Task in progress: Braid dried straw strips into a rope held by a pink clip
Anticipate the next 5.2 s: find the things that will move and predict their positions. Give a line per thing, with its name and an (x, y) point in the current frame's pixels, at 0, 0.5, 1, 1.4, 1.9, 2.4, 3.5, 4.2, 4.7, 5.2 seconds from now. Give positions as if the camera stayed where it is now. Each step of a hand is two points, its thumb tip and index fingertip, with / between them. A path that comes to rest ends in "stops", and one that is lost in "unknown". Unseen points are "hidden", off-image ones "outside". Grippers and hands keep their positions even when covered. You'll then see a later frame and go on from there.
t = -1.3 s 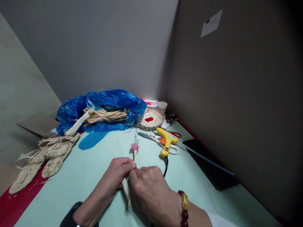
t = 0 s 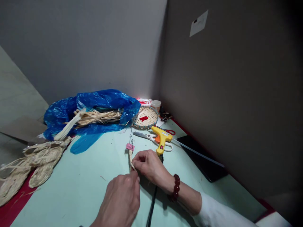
straw braid with pink clip: (131, 163) (131, 166) (130, 167) (128, 165) (127, 166) (128, 169) (130, 166) (129, 166) (130, 168) (129, 171)
left hand: (138, 177)/(139, 189) (133, 164)/(130, 179) (134, 163)/(130, 169) (132, 168)/(124, 175) (132, 165)/(124, 173) (133, 168)/(128, 178) (131, 163)/(131, 172) (132, 167)/(126, 176) (133, 163)/(131, 177) (134, 167)/(133, 178)
right hand: (137, 165)/(133, 169) (133, 163)/(131, 170) (136, 165)/(132, 172) (134, 171)/(134, 175) (126, 176)/(129, 177) (132, 166)/(132, 173) (132, 165)/(129, 169) (135, 172)/(136, 177) (129, 190)/(126, 192) (132, 169)/(131, 180)

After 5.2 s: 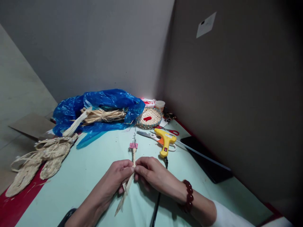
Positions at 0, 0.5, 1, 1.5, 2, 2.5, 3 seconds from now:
left hand: (139, 165)/(138, 175) (136, 169)/(132, 182) (142, 181)/(143, 196) (142, 164)/(138, 174) (137, 166)/(133, 176) stops
right hand: (137, 167)/(136, 177) (140, 167)/(139, 174) (137, 166)/(137, 173) (139, 167)/(137, 174) (139, 174)/(139, 178) (136, 181)/(133, 186) (134, 175)/(137, 177)

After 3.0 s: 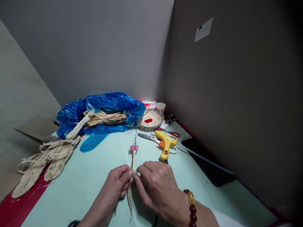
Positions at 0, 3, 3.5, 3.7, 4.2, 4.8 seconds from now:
straw braid with pink clip: (133, 169) hidden hidden (121, 160) (132, 171) (118, 211)
wide dried corn husk: (80, 125) (82, 132) (86, 75) (89, 72) (128, 140) (126, 159)
right hand: (135, 178)/(137, 180) (80, 124)/(78, 120) (79, 82)/(79, 84) (79, 76)/(83, 82) (136, 149)/(136, 155) (132, 168)/(132, 180)

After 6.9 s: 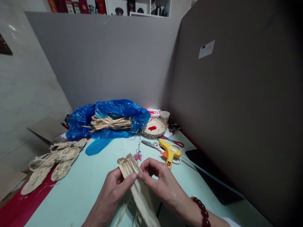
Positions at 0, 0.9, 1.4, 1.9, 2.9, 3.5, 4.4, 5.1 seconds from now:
straw braid with pink clip: (124, 211) (124, 211) (124, 211) (124, 211) (124, 211) (141, 182) (141, 167) (142, 169)
wide dried corn husk: (139, 188) (138, 192) (138, 189) (124, 175) (214, 153) (219, 167) stops
thin corn husk strip: hidden hidden hidden (276, 159) hidden (166, 183) (148, 161) (146, 166)
left hand: (139, 170)/(142, 168) (143, 177)/(142, 180) (140, 173)/(140, 177) (123, 158)/(122, 161) (130, 167)/(130, 172) (135, 179)/(135, 186) (142, 169)/(138, 180) (142, 169)/(140, 182)
right hand: (137, 173)/(141, 176) (136, 181)/(143, 180) (136, 180)/(139, 176) (267, 129)/(242, 144) (215, 156)/(214, 155) (149, 159)/(142, 164) (154, 168)/(150, 172) (147, 178)/(147, 179)

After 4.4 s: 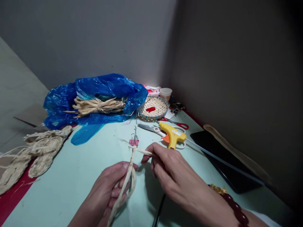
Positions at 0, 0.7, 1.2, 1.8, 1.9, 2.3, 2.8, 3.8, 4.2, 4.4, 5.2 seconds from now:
straw braid with pink clip: (131, 167) (133, 169) (136, 171) (129, 173) (129, 173) (128, 171) (129, 168) (135, 177) (134, 179) (133, 170) (125, 184)
thin corn husk strip: (144, 152) (142, 158) (142, 158) (144, 157) (135, 166) (127, 171) (137, 171) hidden hidden hidden hidden
left hand: (137, 162)/(133, 175) (137, 161)/(135, 176) (140, 164)/(139, 175) (136, 163)/(133, 173) (136, 163)/(134, 172) (139, 168)/(135, 176) (138, 181)/(141, 192) (139, 165)/(137, 174) (140, 168)/(133, 179) (141, 168)/(130, 181) (139, 169)/(136, 180)
right hand: (152, 160)/(147, 167) (143, 172)/(143, 174) (148, 166)/(154, 176) (147, 161)/(148, 166) (139, 168)/(140, 174) (134, 165)/(135, 173) (135, 165)/(135, 178) (139, 170)/(138, 166) (144, 171)/(147, 179) (142, 178)/(141, 184) (131, 173)/(134, 182)

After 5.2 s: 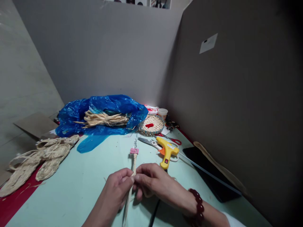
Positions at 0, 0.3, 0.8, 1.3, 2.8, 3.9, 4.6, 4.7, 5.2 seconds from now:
left hand: (140, 172)/(136, 183) (141, 175)/(137, 185) (135, 177)/(132, 195) (137, 183)/(135, 200) (140, 176)/(130, 188) (138, 179)/(136, 188) (140, 194)/(146, 202) (140, 196)/(147, 203) (143, 177)/(138, 187)
right hand: (134, 174)/(136, 184) (134, 178)/(138, 183) (139, 176)/(136, 187) (136, 175)/(135, 186) (142, 190)/(142, 193) (138, 178)/(138, 182) (141, 183)/(139, 185) (140, 182)/(139, 185) (140, 180)/(139, 180)

